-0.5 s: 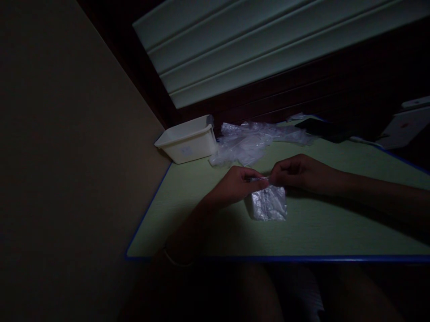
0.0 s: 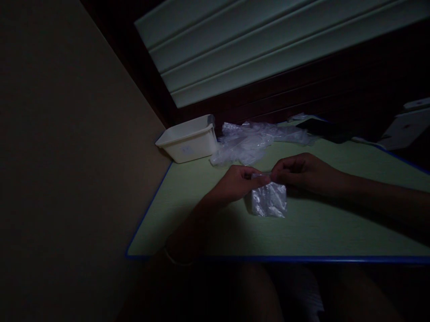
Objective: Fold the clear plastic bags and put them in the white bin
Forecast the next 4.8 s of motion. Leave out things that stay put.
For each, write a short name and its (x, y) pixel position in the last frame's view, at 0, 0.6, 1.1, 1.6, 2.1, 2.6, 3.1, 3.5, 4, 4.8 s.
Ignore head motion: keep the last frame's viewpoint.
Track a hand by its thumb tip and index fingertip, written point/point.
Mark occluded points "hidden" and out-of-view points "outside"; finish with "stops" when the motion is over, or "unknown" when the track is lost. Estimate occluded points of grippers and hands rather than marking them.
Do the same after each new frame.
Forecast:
folded clear plastic bag: (269, 198) (262, 192) (265, 210) (264, 206) (262, 206) (263, 202) (265, 170) stops
left hand: (274, 180)/(269, 183) (269, 179)/(264, 184) (275, 202)/(268, 203) (273, 195)/(268, 200) (274, 194)/(268, 199) (273, 191)/(267, 197) (258, 171)/(255, 176) (259, 167)/(257, 169) (258, 169)/(256, 173) (260, 168)/(260, 165)
right hand: (269, 178)/(275, 183) (269, 177)/(270, 182) (271, 193)/(273, 199) (270, 188)/(275, 199) (270, 189)/(274, 198) (269, 185)/(271, 192) (277, 156)/(278, 167) (277, 155)/(279, 166) (275, 160)/(276, 171) (276, 161)/(272, 167)

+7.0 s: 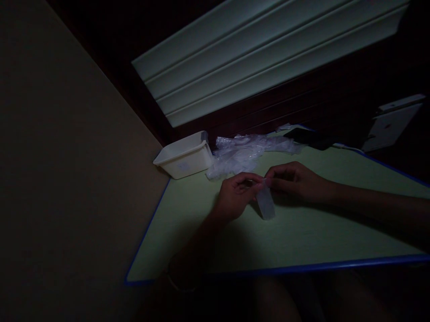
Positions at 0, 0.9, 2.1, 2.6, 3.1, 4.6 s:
folded clear plastic bag: (265, 200) (264, 207) (266, 198) (267, 188) (267, 186) (270, 199)
left hand: (265, 186)/(262, 182) (269, 190)/(258, 178) (266, 185)/(268, 189) (265, 187)/(266, 192) (254, 174)/(259, 177) (271, 191)/(289, 195)
right hand: (265, 185)/(268, 190) (263, 191)/(267, 195) (265, 179)/(265, 186) (268, 170)/(270, 179) (268, 168)/(270, 176) (263, 175)/(270, 183)

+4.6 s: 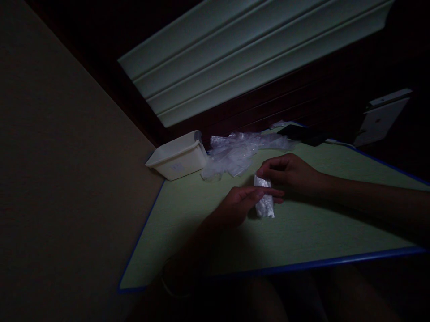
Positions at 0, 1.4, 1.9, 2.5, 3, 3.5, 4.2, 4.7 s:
folded clear plastic bag: (264, 198) (268, 185) (267, 195) (267, 198) (267, 188) (268, 186) (270, 178) (266, 196)
left hand: (265, 189)/(283, 193) (271, 203)/(294, 208) (263, 195)/(278, 190) (255, 180)/(278, 190) (254, 183)/(279, 196) (254, 183)/(283, 202) (256, 186)/(269, 213) (264, 186)/(259, 189)
right hand: (257, 173)/(264, 181) (259, 165)/(269, 173) (258, 170)/(266, 178) (257, 176)/(267, 184) (259, 168)/(269, 175) (261, 165)/(269, 173) (264, 157)/(272, 165) (257, 178)/(264, 184)

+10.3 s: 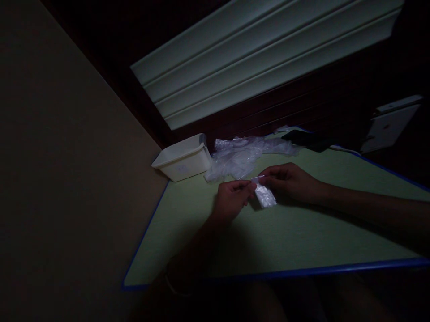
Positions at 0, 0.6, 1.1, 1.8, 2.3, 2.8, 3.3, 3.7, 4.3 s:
left hand: (257, 183)/(256, 186) (256, 183)/(255, 186) (258, 184)/(256, 187) (256, 183)/(253, 186) (261, 185)/(252, 186) (262, 186)/(254, 189) (260, 188)/(254, 183) (260, 186)/(263, 188) (263, 187)/(265, 187)
right hand: (259, 181)/(257, 185) (258, 185)/(256, 187) (260, 182)/(260, 189) (260, 186)/(262, 189) (260, 185)/(258, 185) (261, 186)/(255, 186) (268, 185)/(255, 187) (270, 184)/(256, 183) (275, 190)/(258, 188)

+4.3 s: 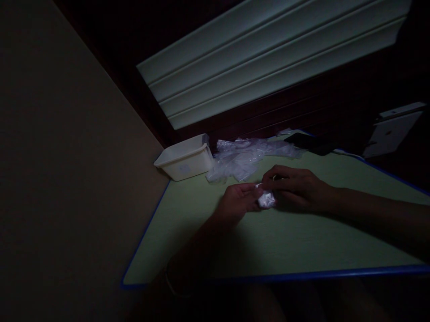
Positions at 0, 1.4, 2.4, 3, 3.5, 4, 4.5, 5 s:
folded clear plastic bag: (266, 198) (263, 181) (266, 190) (268, 189) (268, 191) (269, 191) (268, 191) hidden
left hand: (266, 189)/(267, 189) (266, 188)/(259, 184) (265, 193)/(264, 191) (266, 190)/(267, 186) (265, 191)/(267, 189) (265, 192)/(268, 190) (264, 192)/(267, 191) (263, 195)/(264, 195)
right hand: (277, 192)/(261, 190) (267, 184)/(268, 187) (269, 192)/(267, 190) (270, 190)/(269, 189) (270, 191)/(270, 190) (271, 189)/(273, 189) (269, 191)/(268, 186) (272, 199)/(267, 198)

